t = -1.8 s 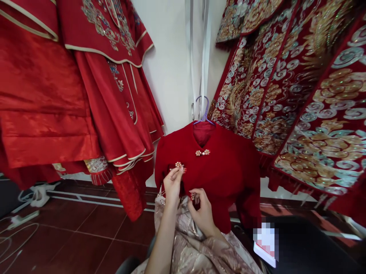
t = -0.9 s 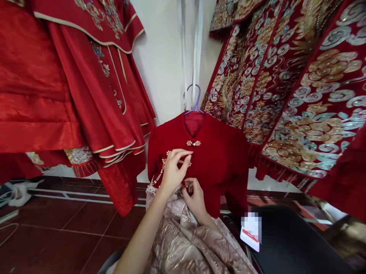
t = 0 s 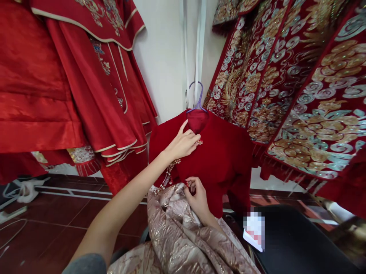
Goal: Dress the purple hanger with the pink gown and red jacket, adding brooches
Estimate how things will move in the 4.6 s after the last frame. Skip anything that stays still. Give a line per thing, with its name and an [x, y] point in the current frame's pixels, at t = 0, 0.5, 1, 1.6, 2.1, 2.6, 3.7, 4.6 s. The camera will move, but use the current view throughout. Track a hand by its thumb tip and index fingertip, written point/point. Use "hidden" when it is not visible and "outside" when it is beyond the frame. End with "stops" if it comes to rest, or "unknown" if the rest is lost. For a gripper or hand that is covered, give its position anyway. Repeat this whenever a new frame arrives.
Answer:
red velvet jacket: [200, 158] [199, 156] [214, 158] [200, 131] [239, 192] [139, 184] stops
pink brocade gown: [182, 232] [182, 232] [182, 232] [182, 232] [182, 232] [187, 203] [186, 202] [190, 198]
left hand: [198, 143]/[199, 145] [190, 137]/[194, 133] [165, 135]/[175, 122] [150, 129]/[154, 129] [162, 168]/[160, 164] [159, 124]/[162, 119] [170, 132]/[172, 136] [169, 135]/[170, 137]
right hand: [188, 187]/[187, 181] [205, 146]/[210, 134] [229, 137]/[235, 118] [244, 129]/[241, 124] unknown

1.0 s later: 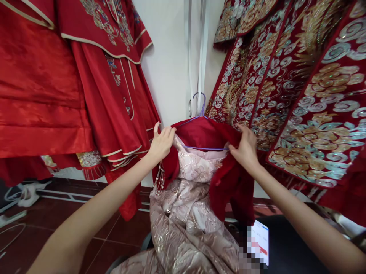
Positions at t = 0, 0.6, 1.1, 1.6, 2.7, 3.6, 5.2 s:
red velvet jacket: [217, 164] [204, 139] [241, 196] [150, 187] stops
pink brocade gown: [189, 213] [189, 213] [189, 213] [192, 207] [191, 207] [194, 204] [193, 216]
left hand: [170, 141]/[179, 129] [155, 136]/[158, 135] [165, 173]/[163, 169] [164, 131]/[166, 126] [175, 139]/[176, 143] stops
right hand: [231, 145]/[237, 126] [246, 137]/[243, 131] unknown

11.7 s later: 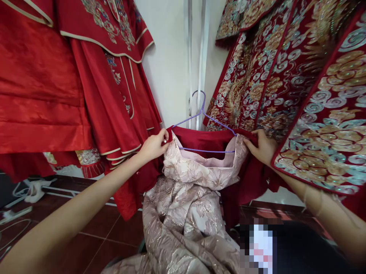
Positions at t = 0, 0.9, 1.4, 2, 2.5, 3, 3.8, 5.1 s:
red velvet jacket: [206, 142] [202, 139] [203, 138] [205, 163] [200, 163] [202, 166] [202, 166] [200, 161]
left hand: [169, 144]/[168, 139] [175, 154]/[175, 148] [155, 132]/[146, 134] [185, 152]/[185, 147] [184, 151]/[184, 145] [188, 154]/[190, 149] [195, 153]/[193, 152] [174, 161]/[191, 156]
right hand: [245, 140]/[250, 134] [233, 151]/[228, 142] [222, 160]/[217, 160] [199, 150]/[199, 147] [193, 151]/[194, 149] [196, 151]/[195, 148] [196, 151]/[195, 144] [208, 175]/[211, 162]

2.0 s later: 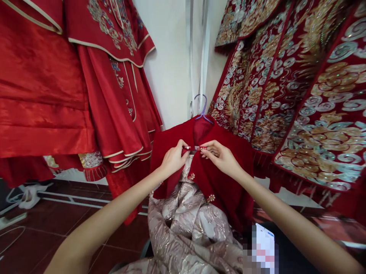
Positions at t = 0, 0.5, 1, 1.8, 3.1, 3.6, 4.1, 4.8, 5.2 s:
left hand: [188, 153]/[189, 149] [188, 152]/[188, 146] [191, 155]/[194, 151] [198, 154]/[196, 153] [179, 162]/[194, 157] [187, 168]/[194, 168] [176, 172]/[173, 165] [177, 161]/[175, 158] [174, 165]/[173, 160]
right hand: [203, 151]/[203, 148] [197, 153]/[198, 150] [200, 152]/[199, 150] [200, 152]/[199, 145] [212, 175]/[215, 162] [193, 183]/[193, 172] [192, 180]/[193, 171] [178, 157]/[176, 151] [178, 162]/[176, 155]

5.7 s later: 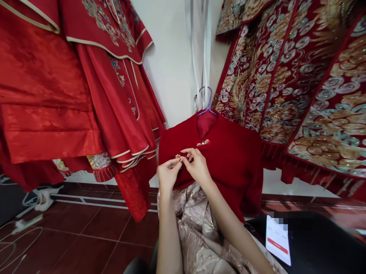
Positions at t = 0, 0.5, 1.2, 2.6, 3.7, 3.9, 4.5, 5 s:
left hand: [182, 162]/[180, 158] [169, 174]/[169, 173] [181, 190]/[184, 184] [184, 187]/[184, 185] [185, 187]/[185, 182] [184, 185]/[184, 183] [184, 186]/[184, 184] [187, 187]/[184, 184]
right hand: [183, 157]/[182, 153] [209, 170]/[206, 171] [195, 192]/[194, 191] [186, 182]/[183, 183] [191, 186]/[189, 182] [190, 186]/[188, 182] stops

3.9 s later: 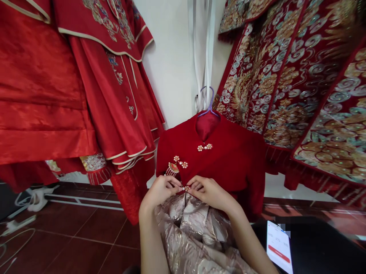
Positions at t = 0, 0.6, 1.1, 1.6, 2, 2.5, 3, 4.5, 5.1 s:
left hand: [183, 190]/[183, 188] [183, 191]/[183, 188] [186, 192]/[182, 189] [185, 191]/[182, 187] [186, 193]/[182, 188] [180, 166]/[180, 164] [183, 163]/[185, 161] [210, 152]/[211, 151] [198, 144]/[198, 140]
right hand: [189, 191]/[187, 187] [188, 190]/[187, 188] [187, 189]/[187, 187] [187, 189]/[187, 187] [188, 190]/[188, 187] [204, 201]/[203, 197] [202, 202]/[202, 197] [230, 177]/[223, 168] [211, 139]/[228, 116]

